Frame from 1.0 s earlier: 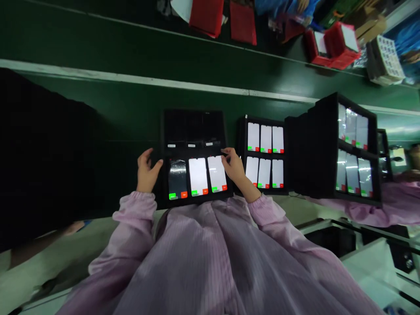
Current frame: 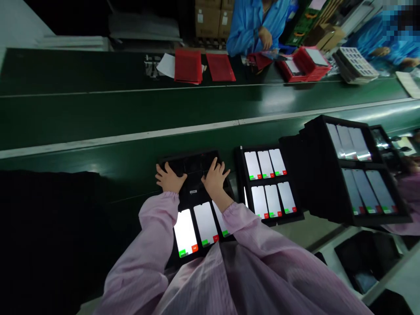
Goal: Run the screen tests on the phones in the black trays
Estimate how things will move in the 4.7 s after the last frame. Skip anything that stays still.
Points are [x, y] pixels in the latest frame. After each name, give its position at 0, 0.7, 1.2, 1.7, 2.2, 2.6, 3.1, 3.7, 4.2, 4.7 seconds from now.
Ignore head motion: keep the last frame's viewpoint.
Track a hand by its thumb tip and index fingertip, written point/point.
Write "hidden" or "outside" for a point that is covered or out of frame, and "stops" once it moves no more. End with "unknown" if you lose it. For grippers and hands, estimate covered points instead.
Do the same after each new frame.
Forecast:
left hand: [184, 174]/[166, 161] [185, 171]/[168, 159] [185, 172]/[168, 160] [185, 172]/[168, 159] [172, 188]/[163, 177] [173, 190]/[163, 181] [167, 174]/[158, 170] [168, 186]/[164, 179] [175, 190]/[162, 178] [177, 185]/[162, 177]
right hand: [205, 176]/[215, 157] [203, 180]/[208, 161] [200, 174]/[205, 163] [197, 170]/[205, 155] [199, 195]/[199, 194] [197, 193]/[194, 190] [209, 186]/[207, 180] [198, 199]/[195, 190] [198, 192]/[195, 184] [218, 190]/[215, 191]

